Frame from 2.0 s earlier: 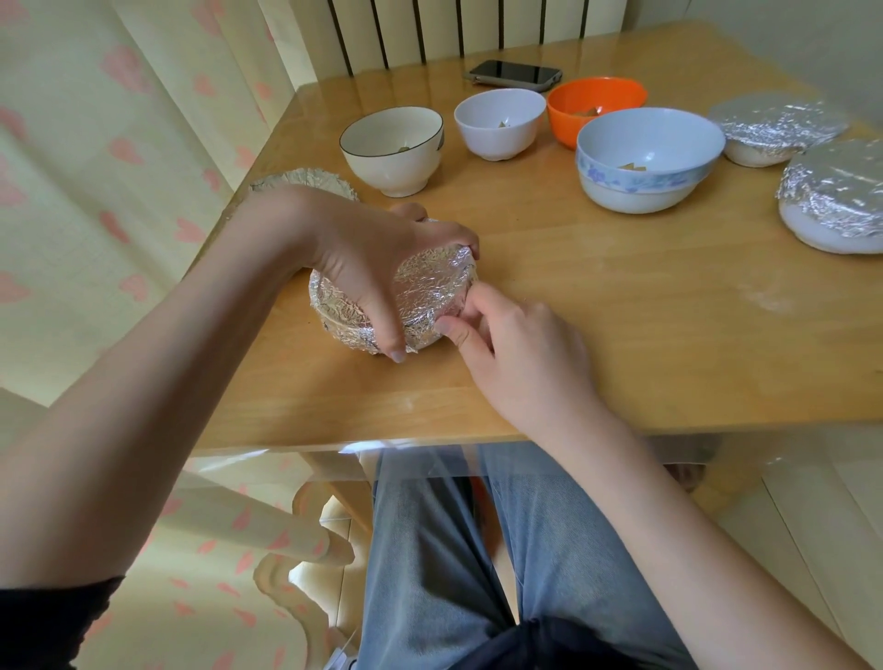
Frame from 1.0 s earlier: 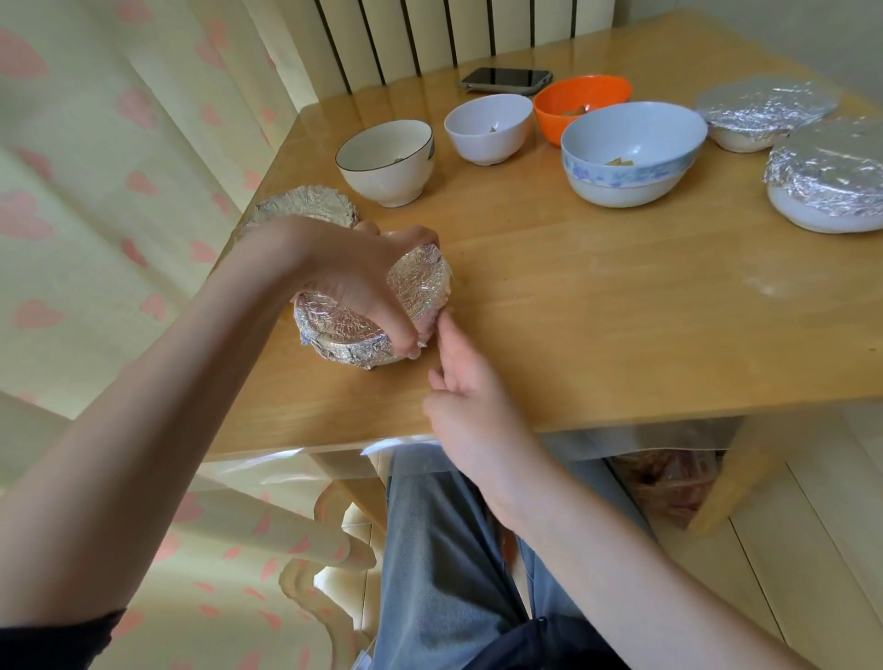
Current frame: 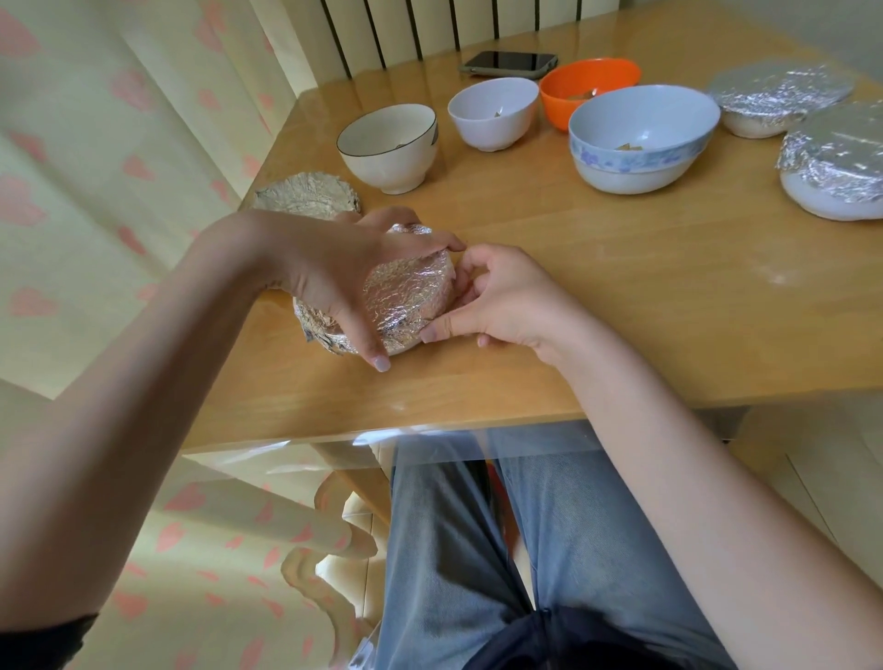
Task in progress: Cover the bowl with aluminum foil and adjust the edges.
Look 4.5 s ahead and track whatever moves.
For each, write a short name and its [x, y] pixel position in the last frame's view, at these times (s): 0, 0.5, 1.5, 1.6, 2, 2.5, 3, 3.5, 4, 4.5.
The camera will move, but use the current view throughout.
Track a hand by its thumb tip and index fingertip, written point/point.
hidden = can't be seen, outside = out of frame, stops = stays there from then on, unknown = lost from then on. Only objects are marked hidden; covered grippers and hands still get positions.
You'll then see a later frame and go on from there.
foil-covered white bowl: [374, 290] [373, 295] [375, 293] [374, 291] [441, 210] [477, 151] [474, 145] [477, 139] stops
left hand: [387, 383]/[473, 243] [385, 367]/[468, 249] [252, 262]/[327, 259] [265, 274]/[343, 262] [341, 193]/[411, 183] [384, 148]/[445, 138] [401, 150]/[444, 147] [402, 155]/[449, 162] [407, 161]/[460, 159] [382, 190]/[404, 184]
right hand: [410, 341]/[450, 293] [424, 331]/[458, 298] [450, 223]/[432, 247] [441, 225]/[406, 249] [500, 163]/[465, 174] [539, 110]/[504, 116] [551, 135]/[526, 149] [550, 143]/[523, 152] [541, 157]/[515, 171] [546, 157]/[553, 135]

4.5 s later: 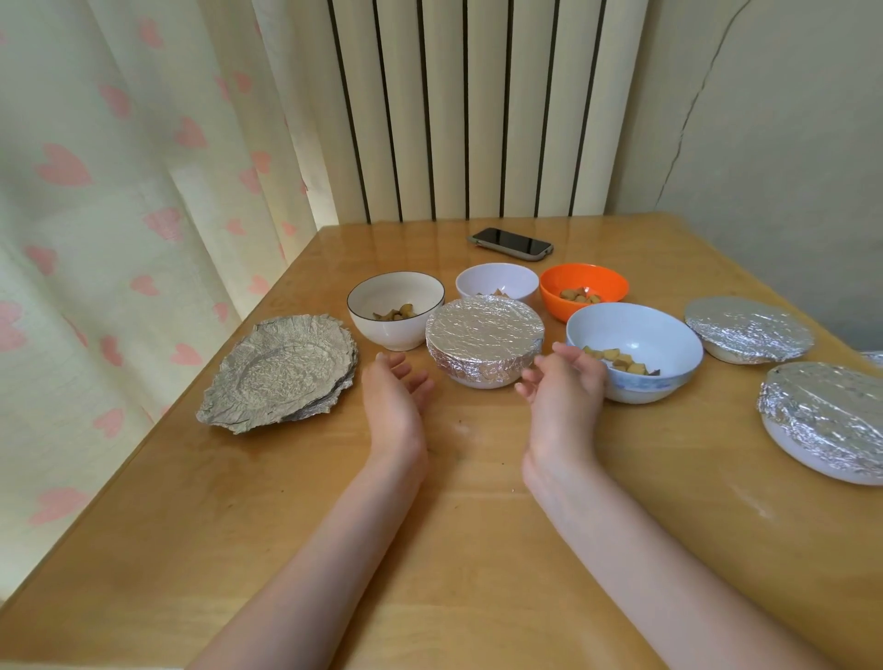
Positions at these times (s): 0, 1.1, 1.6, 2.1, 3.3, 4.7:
light blue patterned bowl: [635, 351] [635, 351] [614, 373] [481, 475] hidden [480, 490]
crinkled aluminum foil sheet: [279, 369] [250, 340] [278, 360] [392, 372] [483, 490] [476, 484]
left hand: [383, 358]/[405, 354] [162, 329]/[185, 344] [176, 364]/[213, 370] [294, 361]/[327, 365] [370, 430]/[399, 425] [410, 394]/[452, 396]
right hand: [545, 363]/[553, 344] [536, 347]/[543, 314] [596, 425]/[599, 404] [456, 565]/[446, 525] [549, 418]/[522, 412] [534, 422]/[508, 419]

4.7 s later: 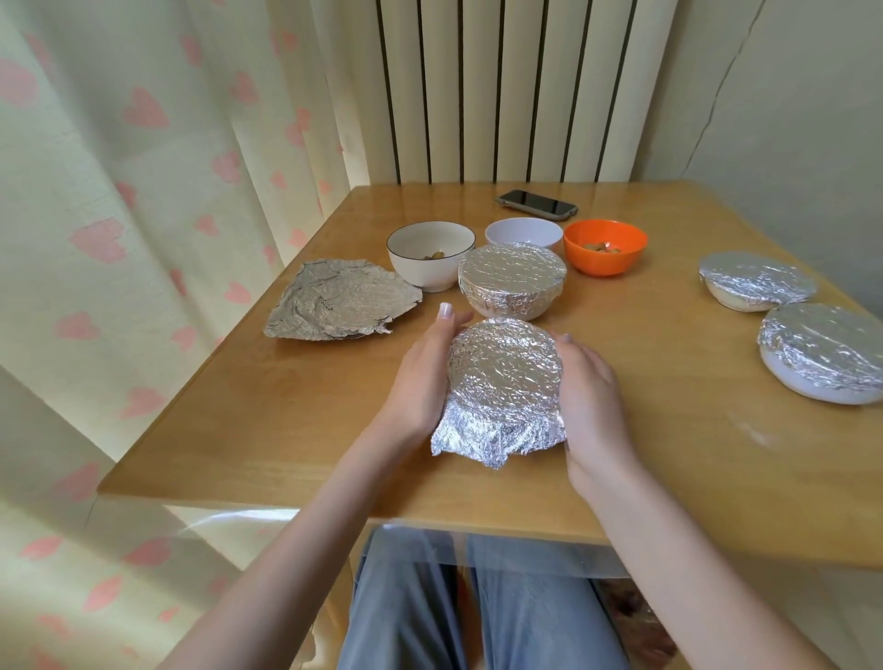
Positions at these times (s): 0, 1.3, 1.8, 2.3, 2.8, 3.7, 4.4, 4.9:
light blue patterned bowl: [505, 394] [507, 395] [488, 398] [493, 393] [483, 395] [489, 406] [485, 405] [475, 404]
crinkled aluminum foil sheet: [502, 387] [508, 385] [487, 390] [493, 386] [482, 386] [489, 395] [486, 396] [474, 397]
left hand: [452, 302]/[484, 315] [523, 460]/[475, 292] [446, 282]/[453, 266] [451, 299]/[481, 323] [379, 269]/[414, 279] [425, 287]/[457, 307] [430, 300]/[467, 310] [479, 302]/[511, 302]
right hand: [555, 336]/[532, 336] [550, 322]/[519, 344] [571, 318]/[564, 305] [547, 316]/[510, 328] [579, 312]/[567, 302] [564, 299]/[535, 311] [570, 338]/[510, 329] [541, 332]/[525, 321]

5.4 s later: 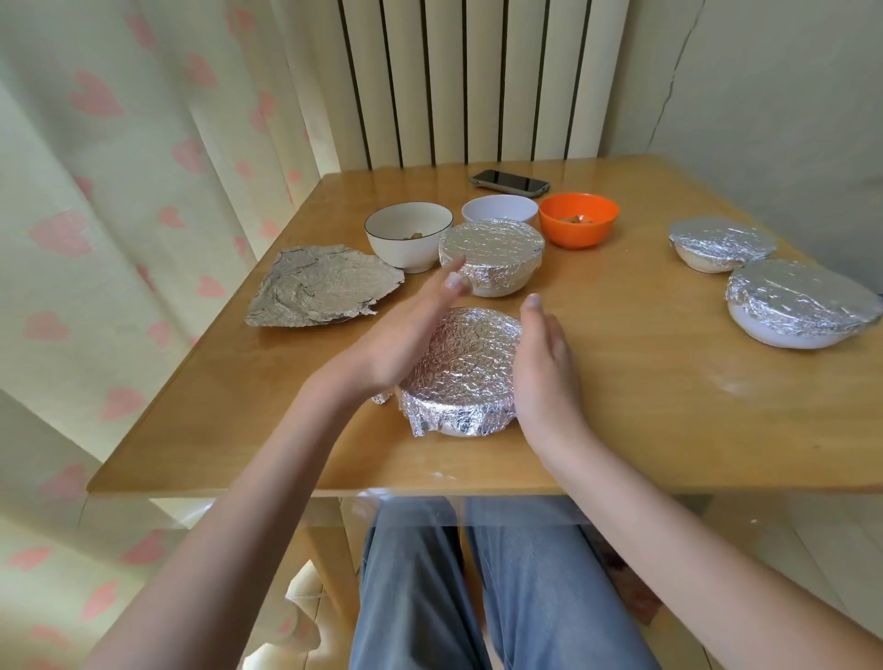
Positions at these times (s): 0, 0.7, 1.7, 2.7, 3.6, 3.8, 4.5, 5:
light blue patterned bowl: [466, 376] [467, 369] [475, 354] [468, 356] [487, 355] [495, 354] stops
crinkled aluminum foil sheet: [465, 367] [467, 361] [474, 344] [465, 348] [487, 349] [495, 347] stops
left hand: [467, 286]/[477, 265] [465, 433]/[433, 272] [454, 329]/[396, 285] [419, 247]/[459, 274] [429, 256]/[466, 278] [425, 262]/[460, 290] [436, 246]/[475, 281] [416, 241]/[453, 242]
right hand: [538, 294]/[514, 299] [450, 440]/[531, 274] [515, 260]/[481, 293] [522, 292]/[521, 277] [548, 313]/[544, 291] [557, 298]/[516, 292] [568, 311]/[544, 293] [595, 279]/[558, 279]

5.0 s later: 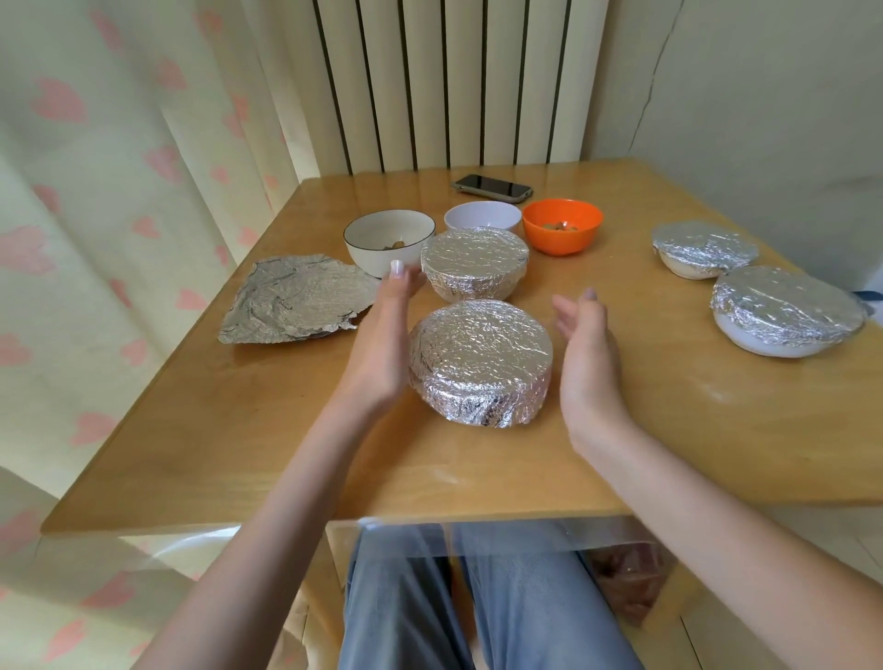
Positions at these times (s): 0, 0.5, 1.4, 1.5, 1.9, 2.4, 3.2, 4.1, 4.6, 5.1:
crinkled aluminum foil sheet: [480, 358] [481, 358] [481, 350] [482, 350] [478, 348] [479, 344] [486, 345] [504, 367] [509, 356] [505, 354]
left hand: [395, 256]/[435, 254] [413, 244]/[443, 270] [389, 266]/[420, 267] [411, 268]/[444, 277] [400, 267]/[422, 279] [396, 270]/[419, 284] [414, 269]/[457, 293] [493, 427]/[565, 343] [510, 421]/[565, 343] [508, 413]/[548, 340]
right hand: [581, 291]/[543, 289] [568, 272]/[503, 292] [572, 286]/[539, 286] [549, 306]/[521, 302] [563, 274]/[510, 291] [556, 288]/[498, 304] [559, 278]/[505, 293] [506, 410]/[554, 384] [521, 396]/[541, 389] [525, 389]/[566, 361]

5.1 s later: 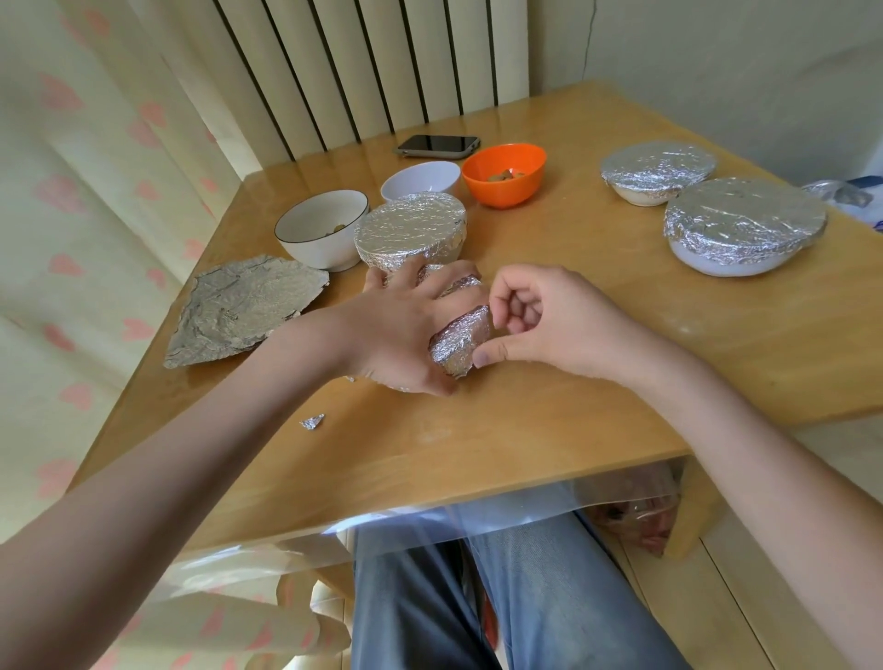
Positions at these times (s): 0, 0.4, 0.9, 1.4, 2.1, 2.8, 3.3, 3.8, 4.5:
light blue patterned bowl: [422, 332] [406, 336] [400, 337] [403, 337] [379, 350] [381, 351] [374, 354] [369, 368] [370, 366]
crinkled aluminum foil sheet: [444, 329] [412, 330] [418, 331] [420, 330] [380, 340] [396, 344] [386, 344] [375, 359] [383, 357]
left hand: [459, 389]/[492, 304] [503, 381]/[469, 276] [411, 404]/[483, 289] [413, 409]/[481, 292] [446, 393]/[440, 249] [393, 423]/[458, 297] [413, 415]/[436, 286] [388, 455]/[443, 277] [390, 435]/[457, 305]
right hand: [464, 363]/[502, 326] [487, 349]/[509, 317] [432, 377]/[476, 346] [444, 365]/[482, 339] [442, 388]/[466, 356] [414, 376]/[461, 374] [425, 357]/[463, 342] [398, 397]/[447, 367] [416, 381]/[449, 371]

